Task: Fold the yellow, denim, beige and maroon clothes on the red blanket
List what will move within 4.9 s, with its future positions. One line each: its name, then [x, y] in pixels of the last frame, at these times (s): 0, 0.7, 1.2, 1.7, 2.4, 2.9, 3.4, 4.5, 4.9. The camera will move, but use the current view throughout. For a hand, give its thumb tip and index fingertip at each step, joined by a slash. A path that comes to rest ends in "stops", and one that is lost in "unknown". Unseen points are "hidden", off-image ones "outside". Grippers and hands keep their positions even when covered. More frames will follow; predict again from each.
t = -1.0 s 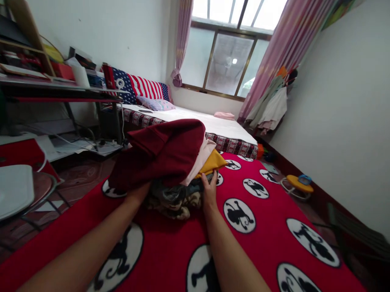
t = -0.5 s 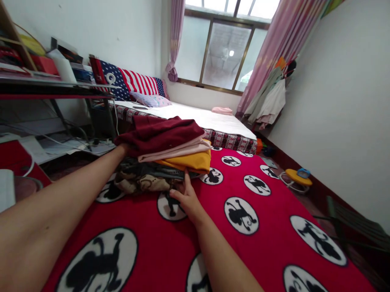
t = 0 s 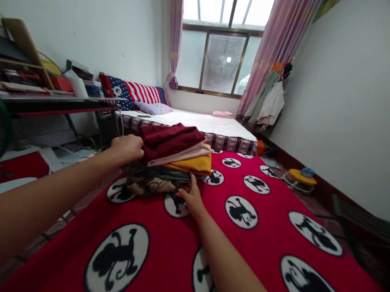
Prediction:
maroon sweatshirt: [169, 140] [184, 149] [199, 226] [192, 218] [204, 237] [255, 229] [256, 228] [256, 229] [252, 231]
stack of beige, yellow, denim and patterned clothes: [169, 168] [169, 168] [169, 168] [169, 168] [169, 168] [169, 168] [173, 164] [175, 157] [171, 157]
left hand: [148, 146]/[143, 145] [191, 167]/[191, 152] [219, 239]/[214, 222] [180, 206]/[176, 200] [173, 203]/[173, 196] [180, 209]/[186, 197] [186, 178]/[200, 179] [210, 177]/[209, 173] [242, 232]/[238, 211]
right hand: [179, 190]/[189, 171] [216, 189]/[207, 186] [218, 222]/[219, 205] [211, 212]/[222, 197] [241, 211]/[239, 202] [237, 209]/[248, 195] [237, 211]/[247, 197] [240, 212]/[249, 200] [260, 215]/[257, 210]

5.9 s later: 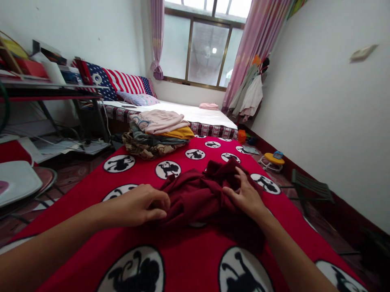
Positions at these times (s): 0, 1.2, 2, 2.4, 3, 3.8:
maroon sweatshirt: [207, 199] [214, 217] [212, 218] [195, 225] [193, 182] [194, 219]
left hand: [164, 213]/[168, 213] [167, 223]/[178, 226] [157, 234]/[153, 228] [131, 182]/[126, 183] [153, 199]/[157, 178] [98, 219]/[107, 224]
right hand: [225, 187]/[235, 169] [239, 166]/[237, 172] [244, 180]/[239, 176] [254, 170]/[252, 170] [230, 227]/[227, 201] [280, 216]/[274, 214]

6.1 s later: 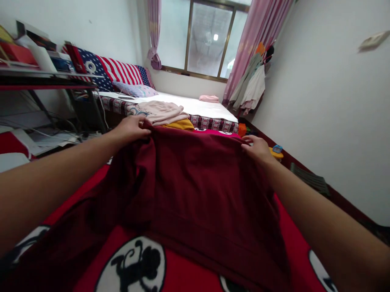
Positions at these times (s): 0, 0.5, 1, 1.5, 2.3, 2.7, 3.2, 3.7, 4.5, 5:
maroon sweatshirt: [195, 195] [194, 191] [192, 204] [200, 215] [197, 213] [187, 212] [192, 208] [200, 193] [196, 189] [186, 187]
right hand: [238, 150]/[240, 143] [251, 264]/[218, 223] [262, 243]/[246, 242] [259, 180]/[263, 171] [233, 166]/[235, 160] [222, 168]/[225, 165] [220, 170]/[221, 159] [229, 147]/[230, 145] [211, 165]/[219, 162] [210, 170]/[212, 165]

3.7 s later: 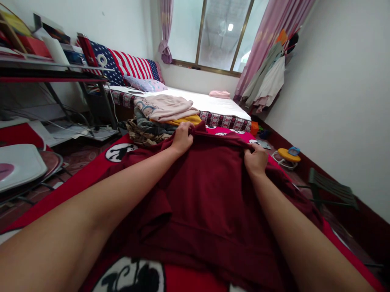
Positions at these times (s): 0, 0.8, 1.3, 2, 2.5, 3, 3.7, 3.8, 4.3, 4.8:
maroon sweatshirt: [207, 199] [202, 193] [192, 191] [204, 192] [230, 196] [232, 198] [226, 198] [226, 199] [234, 201] [227, 199]
left hand: [193, 137]/[194, 129] [199, 181]/[198, 167] [124, 187]/[125, 167] [180, 90]/[177, 81] [195, 239]/[206, 199] [186, 199]/[201, 182] [169, 186]/[178, 180] [169, 184]/[178, 178] [178, 178]/[188, 177] [197, 198]/[194, 207]
right hand: [243, 148]/[244, 146] [221, 168]/[229, 164] [219, 173]/[221, 168] [224, 166]/[224, 159] [223, 169]/[222, 168] [208, 168]/[208, 166] [248, 152]/[251, 143] [245, 158]/[248, 149] [187, 198]/[181, 204] [223, 170]/[226, 154]

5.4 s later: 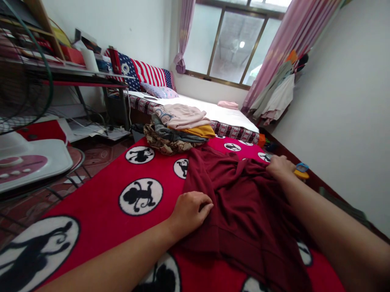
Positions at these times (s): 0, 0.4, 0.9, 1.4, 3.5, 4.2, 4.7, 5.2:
maroon sweatshirt: [241, 211] [236, 206] [238, 204] [237, 200] [242, 209] [235, 208] [230, 209] [230, 210]
left hand: [211, 204]/[212, 206] [211, 208]/[212, 210] [213, 210]/[214, 207] [211, 212]/[216, 189] [216, 242]/[216, 224] [211, 170]/[208, 161] [193, 153]/[193, 154] [207, 171]/[200, 160]
right hand: [266, 162]/[269, 159] [223, 159]/[225, 156] [235, 156]/[234, 156] [208, 141]/[208, 144] [286, 180]/[277, 174] unknown

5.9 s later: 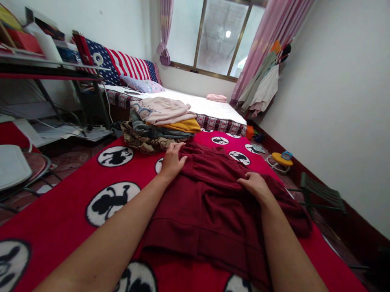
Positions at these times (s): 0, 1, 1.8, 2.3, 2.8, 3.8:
maroon sweatshirt: [216, 207] [215, 209] [218, 205] [214, 205] [210, 203] [223, 199]
left hand: [186, 156]/[186, 146] [191, 169]/[195, 169] [192, 166]/[192, 162] [191, 166]/[188, 169] [181, 158]/[183, 155] [192, 187]/[186, 161]
right hand: [238, 179]/[242, 182] [241, 181]/[245, 183] [207, 160]/[204, 159] [188, 152]/[190, 152] [190, 139]/[190, 138] [184, 206]/[186, 185]

